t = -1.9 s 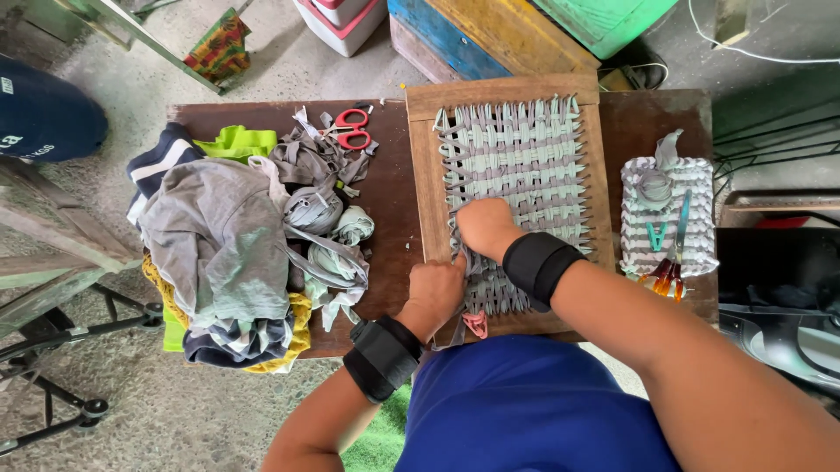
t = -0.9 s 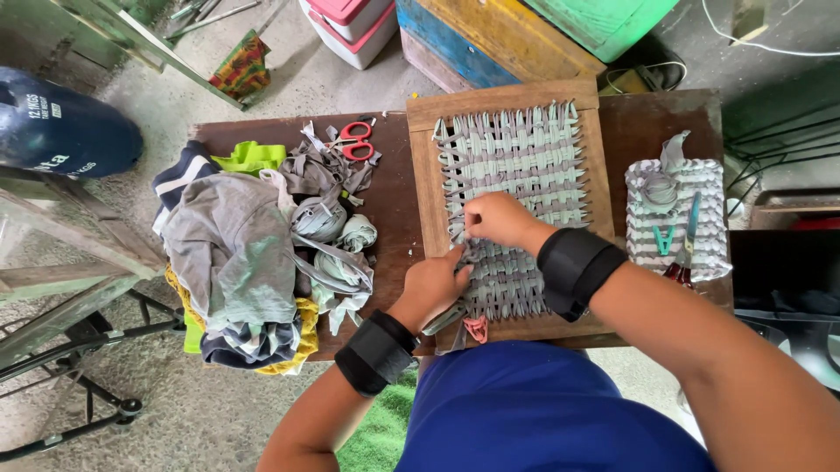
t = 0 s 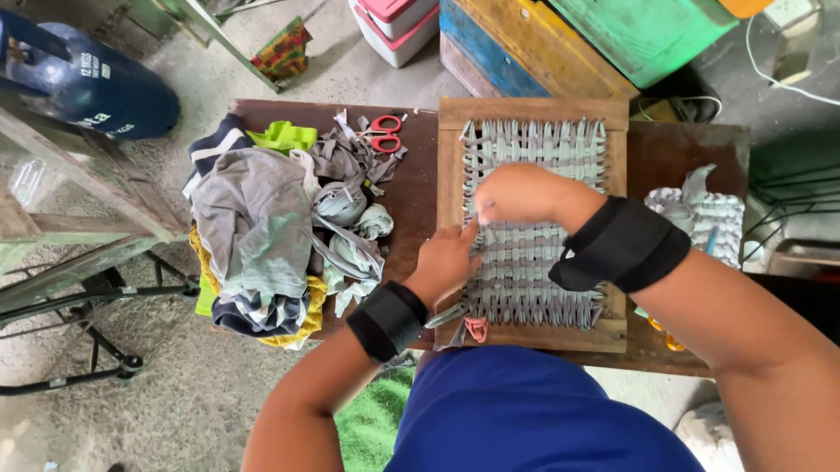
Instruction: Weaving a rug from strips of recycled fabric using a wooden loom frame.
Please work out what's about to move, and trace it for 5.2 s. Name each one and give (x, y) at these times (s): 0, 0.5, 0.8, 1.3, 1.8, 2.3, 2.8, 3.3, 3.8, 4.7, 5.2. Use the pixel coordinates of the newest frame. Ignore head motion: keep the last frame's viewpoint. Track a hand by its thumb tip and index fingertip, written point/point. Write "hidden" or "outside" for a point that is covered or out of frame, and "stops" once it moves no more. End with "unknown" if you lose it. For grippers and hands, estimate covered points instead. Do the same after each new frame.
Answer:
gray fabric strip: (480, 220) (475, 251) (481, 225) (483, 227) (481, 223) (475, 220) (473, 221) (475, 219) (468, 222) (474, 196) (479, 200)
left hand: (481, 259)/(474, 224) (482, 253)/(475, 246) (483, 261)/(474, 243) (482, 263)/(478, 232) (483, 263)/(477, 232) (481, 265)/(475, 233) (479, 265)/(473, 232) (477, 264)/(471, 231) (476, 265)/(469, 229) stops
right hand: (486, 220)/(491, 216) (485, 262)/(484, 259) (487, 210)/(475, 213) (490, 217)/(483, 213) (488, 220)/(487, 208) (485, 216)/(485, 212) (486, 210)/(487, 212) (483, 220)/(479, 208) (480, 213)/(483, 212) (477, 193)/(476, 178) (484, 211)/(493, 196)

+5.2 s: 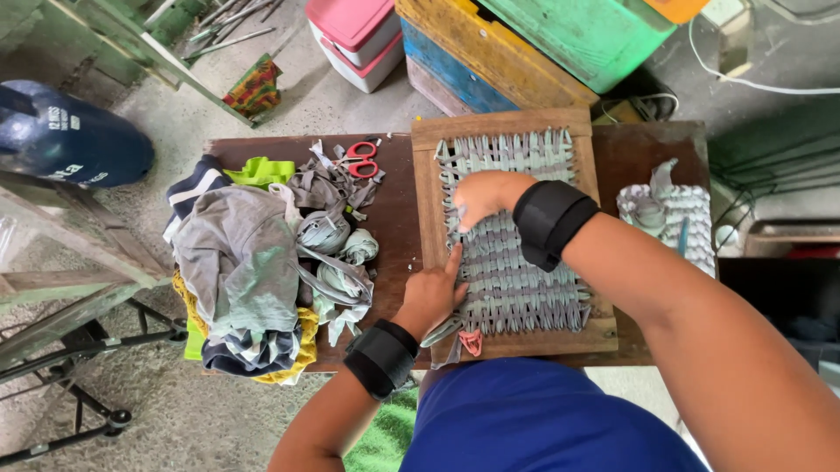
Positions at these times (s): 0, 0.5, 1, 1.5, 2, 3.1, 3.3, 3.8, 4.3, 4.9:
gray fabric strip: (458, 220) (443, 198) (471, 210) (468, 219) (465, 227) (459, 220) (457, 218) (455, 217) (463, 218) (462, 206)
left hand: (466, 286)/(454, 243) (466, 278)/(458, 252) (456, 221)/(454, 221) (466, 224)/(464, 212) (460, 246)/(455, 229) (452, 243)/(457, 232) (450, 245)/(456, 227) (456, 245)/(455, 226) stops
right hand: (464, 231)/(472, 216) (455, 191)/(460, 181) (477, 225)/(471, 212) (445, 229)/(448, 227) (469, 216)/(467, 214) (464, 217)/(459, 200) (464, 216)/(458, 201) (465, 208)/(469, 207) (464, 206)/(461, 207) (461, 189)/(463, 188)

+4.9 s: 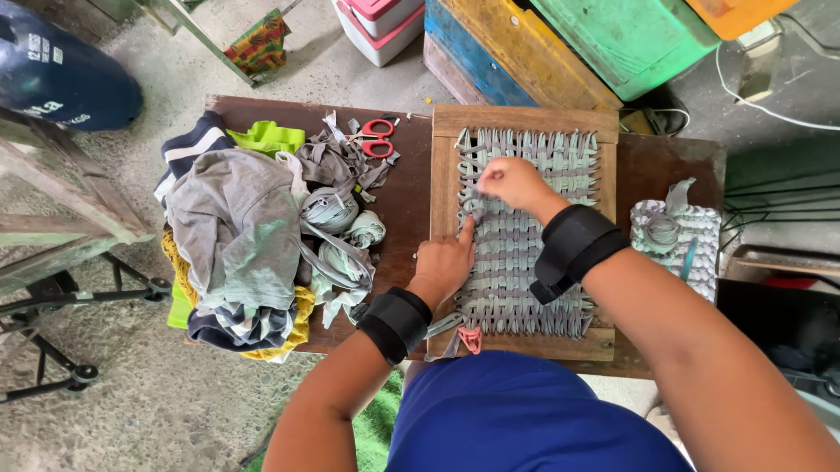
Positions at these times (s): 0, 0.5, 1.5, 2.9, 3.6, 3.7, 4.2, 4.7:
gray fabric strip: (478, 203) (483, 181) (474, 201) (462, 186) (471, 191) (470, 187) (469, 189) (474, 175)
left hand: (472, 247)/(468, 217) (469, 247)/(467, 217) (474, 210)/(461, 200) (463, 226)/(465, 208) (464, 223)/(462, 208) (465, 224)/(462, 200) (467, 226)/(464, 196) (468, 225)/(464, 193)
right hand: (479, 185)/(480, 185) (485, 142)/(491, 140) (484, 205)/(479, 201) (475, 176)/(475, 177) (474, 180)/(475, 174) (473, 181)/(475, 179) (472, 189)/(476, 184) (472, 163)/(479, 162)

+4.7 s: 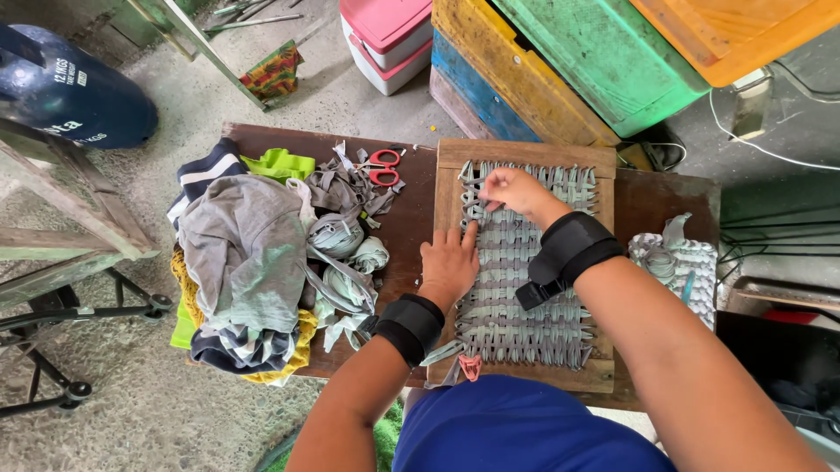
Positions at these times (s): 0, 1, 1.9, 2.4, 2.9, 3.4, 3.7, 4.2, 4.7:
gray fabric strip: (482, 205) (476, 192) (485, 192) (493, 186) (476, 173) (478, 190) stops
left hand: (475, 253)/(472, 222) (475, 252)/(471, 224) (480, 216)/(474, 195) (490, 186)/(487, 179) (483, 215)/(473, 188) (480, 212)/(470, 207) stops
right hand: (480, 193)/(487, 192) (479, 185)/(484, 185) (487, 197)/(482, 192) (495, 185)/(494, 182) (485, 193)/(487, 190) (484, 179)/(481, 173) (482, 194)/(480, 191) (488, 197)/(486, 192) (486, 201)/(479, 194)

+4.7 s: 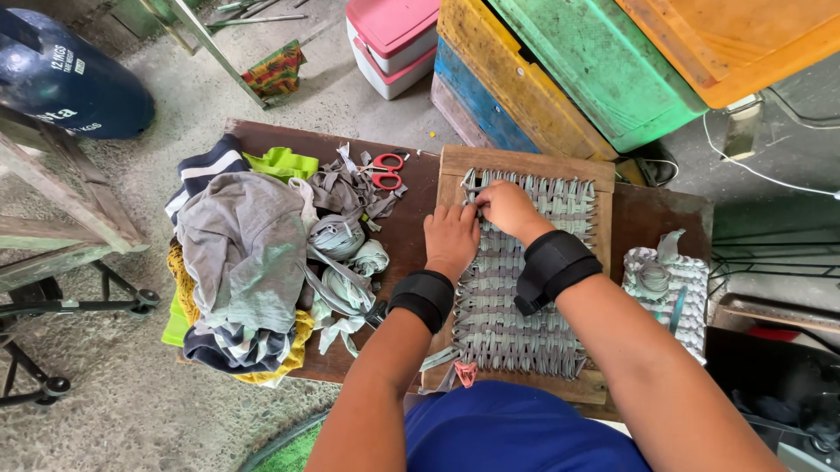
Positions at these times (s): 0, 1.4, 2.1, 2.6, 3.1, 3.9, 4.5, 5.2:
gray fabric strip: (475, 201) (469, 193) (472, 190) (478, 183) (473, 176) hidden hidden hidden
left hand: (475, 222)/(471, 211) (474, 223)/(471, 211) (472, 222)/(471, 206) (469, 222)/(470, 197) (468, 221)/(468, 197) (467, 220)/(464, 197) (452, 208)/(455, 198) (450, 225)/(448, 217)
right hand: (484, 209)/(477, 202) (479, 199)/(481, 194) (480, 194)/(483, 188) (489, 178)/(490, 173) (477, 157)/(477, 157) (552, 163)/(553, 149) (573, 246)/(598, 195) (573, 252)/(598, 200)

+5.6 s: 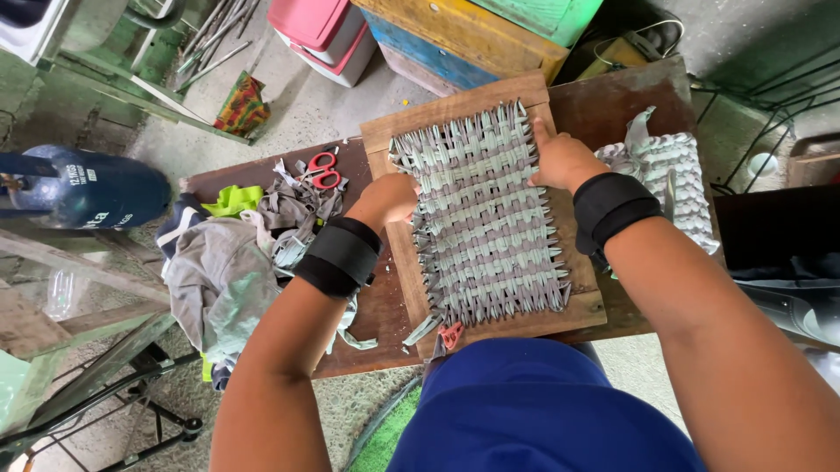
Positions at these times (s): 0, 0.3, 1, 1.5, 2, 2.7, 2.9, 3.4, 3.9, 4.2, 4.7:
left hand: (407, 209)/(410, 206) (410, 209)/(412, 215) (413, 223)/(422, 220) (418, 245)/(416, 240) (419, 252)/(415, 255) (421, 260)/(425, 265) (416, 262)/(427, 257) (424, 267)/(435, 266) (421, 285)/(430, 285) (419, 299)/(422, 289) (424, 308)/(422, 320)

